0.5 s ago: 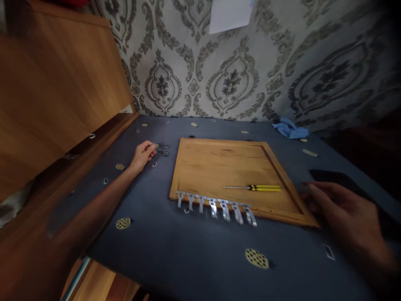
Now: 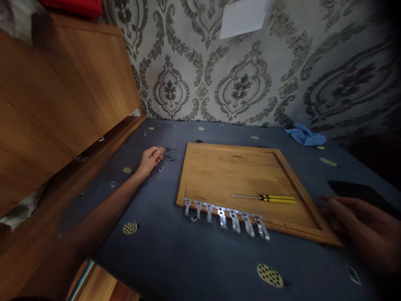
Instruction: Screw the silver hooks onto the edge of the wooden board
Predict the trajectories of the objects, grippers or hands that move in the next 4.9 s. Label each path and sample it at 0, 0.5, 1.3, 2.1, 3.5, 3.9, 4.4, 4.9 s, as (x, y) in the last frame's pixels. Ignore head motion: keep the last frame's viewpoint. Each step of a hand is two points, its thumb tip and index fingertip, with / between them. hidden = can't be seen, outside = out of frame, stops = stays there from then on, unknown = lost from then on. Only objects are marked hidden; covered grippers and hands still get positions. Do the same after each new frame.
left hand: (163, 150)/(163, 154) (170, 156)/(170, 159) (233, 241)/(217, 210) (228, 237)/(217, 207) (231, 235)/(212, 212) (228, 232)/(212, 213) (213, 191)/(206, 183) (198, 230)/(198, 199)

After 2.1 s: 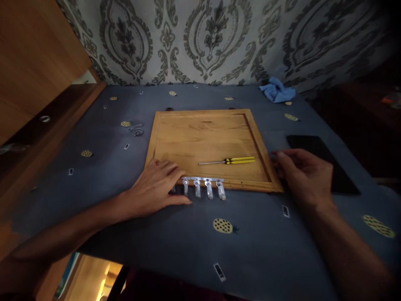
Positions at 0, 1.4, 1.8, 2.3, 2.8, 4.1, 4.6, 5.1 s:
left hand: (190, 202)/(182, 177) (192, 199)/(177, 182) (190, 197)/(177, 183) (168, 164)/(166, 155) (161, 201)/(162, 172) (241, 276)/(229, 269) (205, 186)/(209, 188) (122, 120)/(124, 118)
right hand: (273, 155)/(274, 156) (274, 153)/(274, 156) (272, 152)/(274, 156) (275, 155)/(274, 156) (275, 157)/(275, 156) (283, 154)/(274, 157) (281, 154)/(276, 156) (279, 153)/(276, 157)

